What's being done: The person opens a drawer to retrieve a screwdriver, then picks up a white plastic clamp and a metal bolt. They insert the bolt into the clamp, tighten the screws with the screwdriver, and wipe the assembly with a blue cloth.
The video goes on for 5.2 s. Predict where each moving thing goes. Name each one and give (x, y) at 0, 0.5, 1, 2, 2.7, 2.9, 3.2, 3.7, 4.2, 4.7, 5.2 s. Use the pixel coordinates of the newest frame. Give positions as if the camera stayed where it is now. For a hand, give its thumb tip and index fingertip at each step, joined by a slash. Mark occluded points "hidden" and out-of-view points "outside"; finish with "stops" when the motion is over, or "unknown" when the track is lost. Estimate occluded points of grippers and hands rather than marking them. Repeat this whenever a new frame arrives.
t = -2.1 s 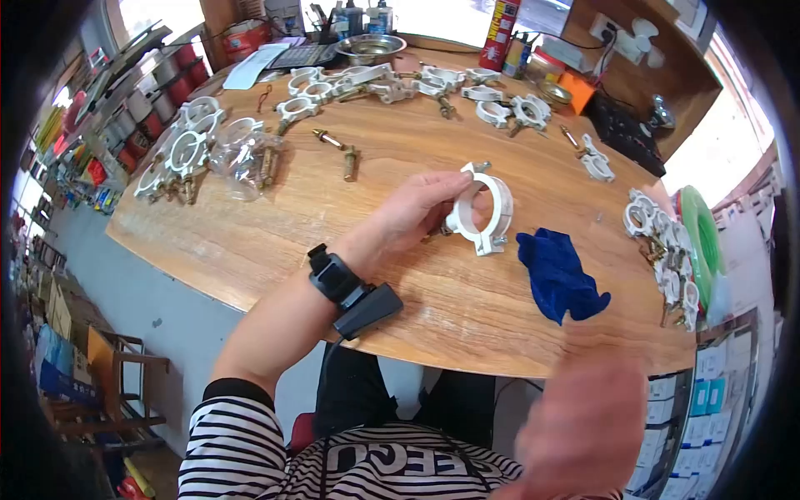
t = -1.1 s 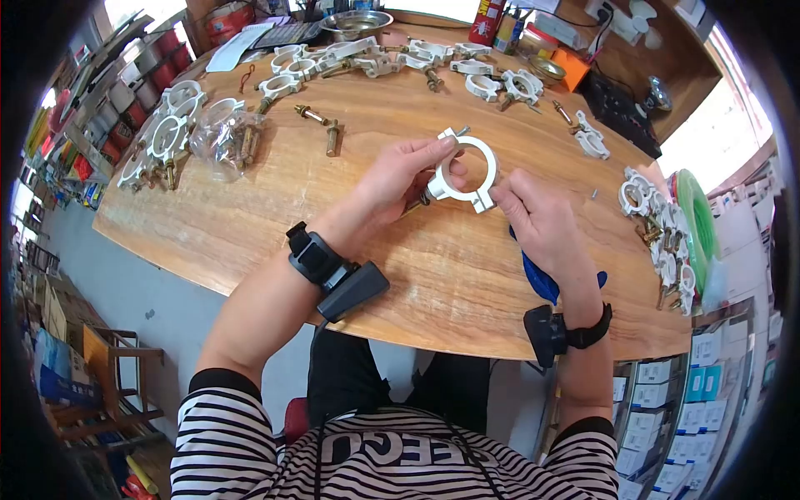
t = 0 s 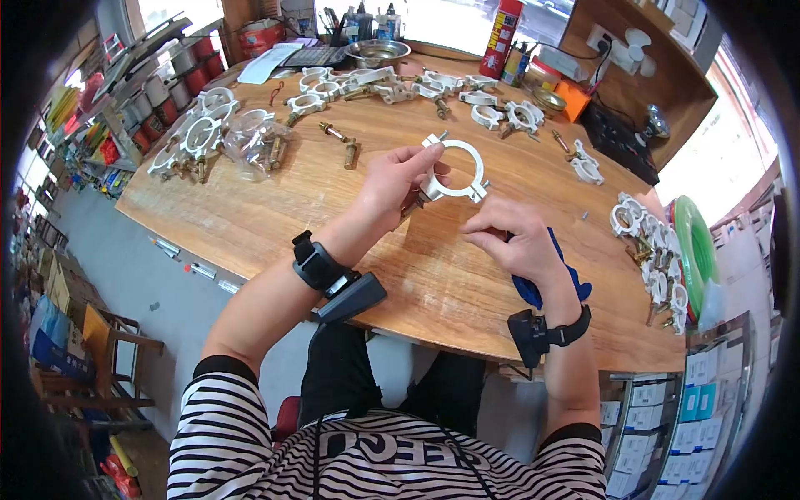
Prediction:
white plastic pipe clamp with metal bolt: (454, 170) (436, 211) (419, 228) (415, 239) (415, 239) (415, 239) (415, 239) (415, 239) (415, 239) (415, 239) (440, 168)
black and yellow screwdriver: hidden hidden hidden hidden (122, 309) (122, 309) (132, 312) (97, 294) (427, 278) (432, 194) (510, 133)
wooden drawer with metal handle: (166, 246) (166, 246) (166, 246) (164, 244) (137, 337) (137, 354) (139, 356) (151, 317) (161, 249) (168, 245) (168, 245)
left hand: (434, 148)/(442, 161) (253, 181)/(275, 173) (187, 274)/(196, 277) (174, 244)/(185, 249) (140, 342)/(148, 342) (139, 359)/(145, 355) (138, 362)/(146, 359) (147, 325)/(154, 323) (155, 268)/(155, 269) (373, 333)/(383, 325) (401, 171)/(429, 192)
right hand: (470, 245)/(467, 224) (455, 214)/(446, 220) (434, 228)/(425, 233) (465, 243)/(468, 254) (161, 326)/(159, 316) (163, 313)/(161, 303) (161, 326)/(157, 303) (148, 304)/(147, 291) (484, 299)/(458, 258) (428, 228)/(441, 211) (469, 168)/(480, 157)

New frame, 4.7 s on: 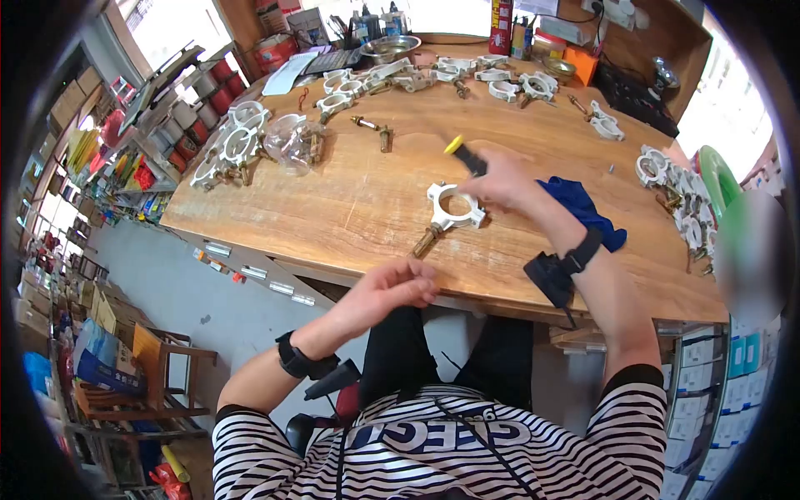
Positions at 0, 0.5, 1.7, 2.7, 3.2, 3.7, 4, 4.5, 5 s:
white plastic pipe clamp with metal bolt: (455, 206) (466, 135) (410, 117) (416, 123) (417, 124) (411, 119) (408, 117) (419, 121) (418, 119)
black and yellow screwdriver: (461, 152) (512, 84) (490, 126) (501, 136) (508, 141) (498, 146) (499, 147) (508, 133) (500, 143)
left hand: (425, 284)/(433, 278) (431, 136)/(459, 154) (389, 86)/(404, 93) (412, 94)/(422, 102) (415, 97)/(423, 104) (405, 93)/(416, 98) (401, 90)/(413, 95) (409, 93)/(418, 101) (402, 88)/(427, 95)
right hand: (464, 190)/(473, 174) (489, 126)/(497, 117) (517, 169)/(526, 149) (529, 169)/(534, 146) (529, 173)/(532, 154) (523, 170)/(512, 157) (519, 184)/(518, 156) (536, 163)/(536, 134) (528, 179)/(520, 176)

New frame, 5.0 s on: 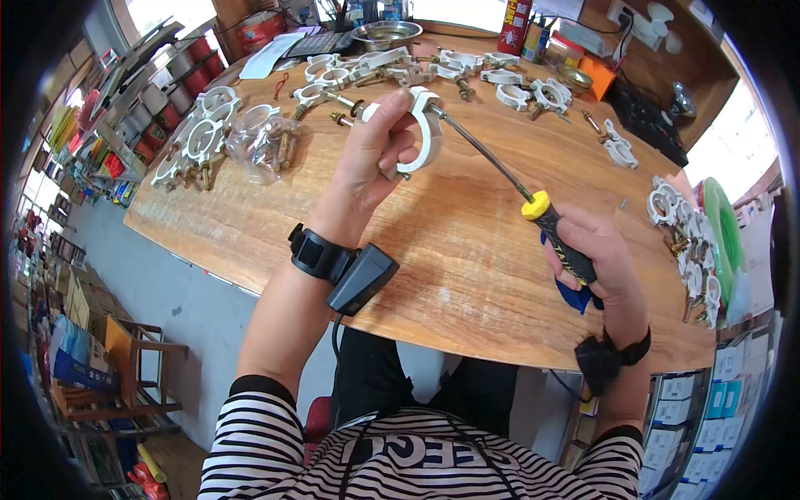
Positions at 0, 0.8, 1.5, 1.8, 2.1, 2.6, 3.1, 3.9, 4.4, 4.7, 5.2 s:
white plastic pipe clamp with metal bolt: (414, 130) (404, 126) (413, 133) (410, 132) (417, 130) (473, 140) (472, 139) (469, 129) (492, 129) (510, 146) (519, 151)
black and yellow screwdriver: (542, 214) (541, 199) (547, 201) (547, 201) (550, 205) (557, 216) (571, 197) (573, 198) (582, 186) (585, 186) (579, 188)
left hand: (398, 91)/(431, 103) (394, 94)/(412, 98) (412, 102)/(423, 106) (412, 105)/(423, 106) (421, 109)/(425, 91) (446, 146)/(446, 110) (436, 127)/(441, 109) (426, 120)/(426, 95) (438, 139)/(423, 106) (453, 155)/(447, 112) (463, 159)/(450, 119)
right hand: (553, 240)/(541, 230) (547, 229)/(548, 208) (551, 227)/(562, 194) (552, 226)/(562, 196) (547, 238)/(550, 219) (539, 243)/(543, 230) (564, 209)/(570, 192) (588, 196)/(579, 198) (601, 174)/(581, 179) (602, 198)/(594, 173) (601, 174)/(583, 165)

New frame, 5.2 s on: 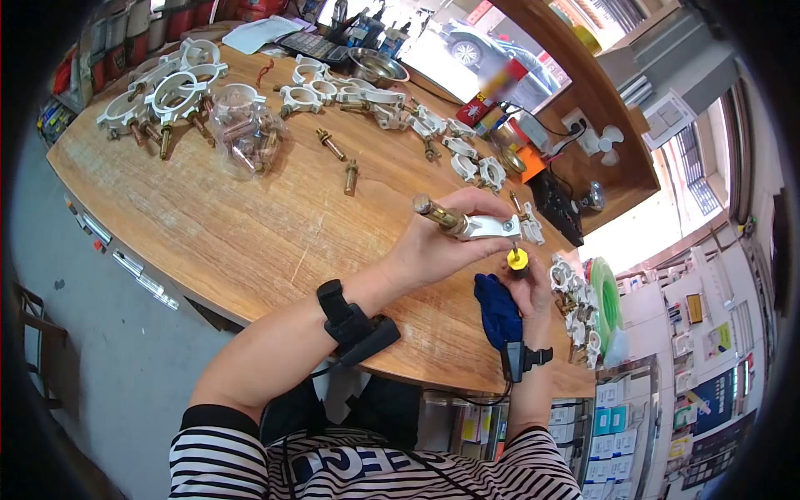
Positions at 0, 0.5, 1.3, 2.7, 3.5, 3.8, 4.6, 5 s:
white plastic pipe clamp with metal bolt: (489, 227) (450, 203) (430, 213) (420, 240) stops
black and yellow screwdriver: (518, 261) (540, 250) (538, 253) (538, 252) hidden hidden (540, 252) (543, 247)
left hand: (505, 245)/(506, 216) (477, 194)/(466, 179) (457, 194)/(452, 192) (477, 353)/(472, 280) unknown
right hand: (539, 256)/(523, 245) (559, 265)/(567, 251) (574, 272)/(576, 262) (568, 270)/(569, 266) unknown

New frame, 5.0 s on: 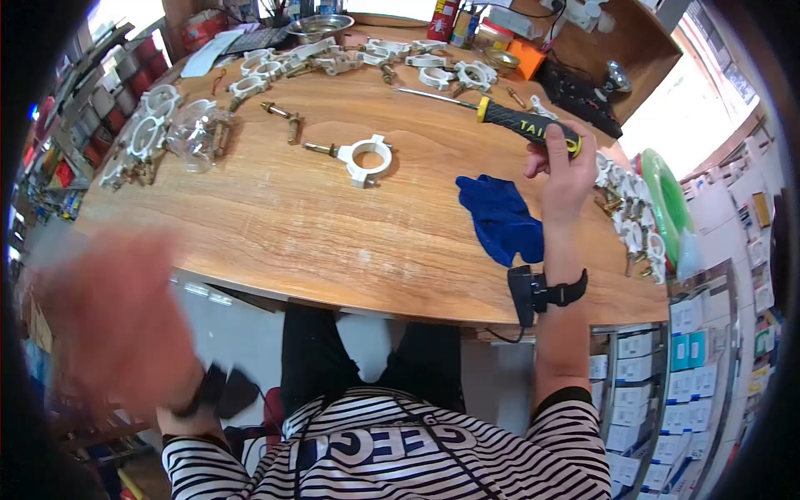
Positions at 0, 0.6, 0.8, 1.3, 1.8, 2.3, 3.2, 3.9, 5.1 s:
white plastic pipe clamp with metal bolt: (368, 160) (372, 157) (382, 124) (379, 105) (376, 121) (372, 136) (367, 147) (367, 135) (341, 115)
black and yellow screwdriver: (495, 112) (504, 101) (519, 93) (505, 110) (501, 109) (500, 117) (497, 137) (493, 128) (476, 132)
left hand: (149, 292)/(159, 268) (365, 183)/(367, 158) (385, 144)/(386, 121) (341, 68)/(370, 79) (374, 117)/(376, 97) (368, 124)/(374, 111) (363, 133)/(372, 120) (360, 130)/(365, 107) (350, 111)/(361, 121)
right hand: (552, 126)/(559, 123) (565, 124)/(558, 123) (576, 127)/(563, 125) (567, 131)/(562, 121) (562, 132)/(553, 119) (561, 133)/(560, 120) (560, 143)/(562, 130) (546, 129)/(540, 121) (508, 150)/(501, 157)

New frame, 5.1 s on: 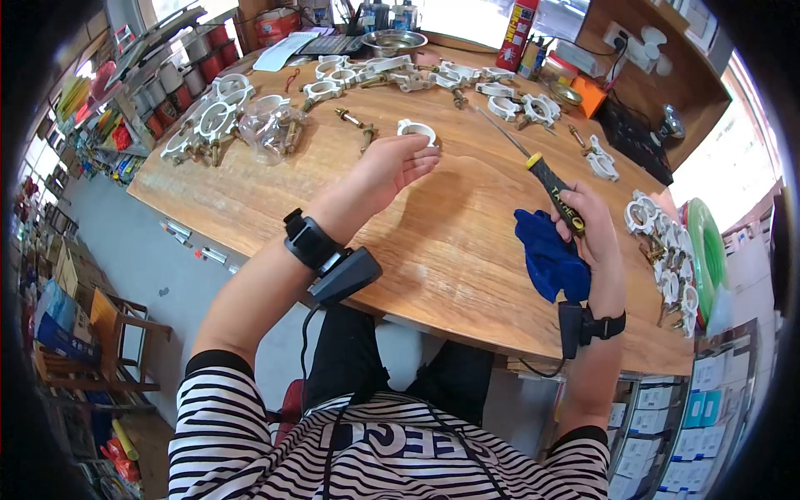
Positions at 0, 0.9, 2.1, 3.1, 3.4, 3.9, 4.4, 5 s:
white plastic pipe clamp with metal bolt: (416, 135) (544, 189) (565, 169) (447, 111) (447, 105) (443, 106) (448, 115) (447, 143)
black and yellow screwdriver: (540, 170) (592, 163) (556, 183) (514, 178) (516, 176) (525, 177) (518, 181) (500, 203)
left hand: (427, 134)/(435, 144) (529, 160)/(540, 153) (538, 209)/(575, 184) (422, 82)/(441, 75) (441, 85)/(445, 75) (423, 79)/(442, 71) (447, 90)/(454, 84) (426, 116)/(447, 117)
right hand: (566, 191)/(559, 196) (568, 189)/(563, 176) (564, 182)/(545, 178) (521, 203)/(534, 184) (521, 204)/(533, 183) (534, 199)/(546, 174) (523, 208)/(539, 193) (506, 227)/(517, 203)

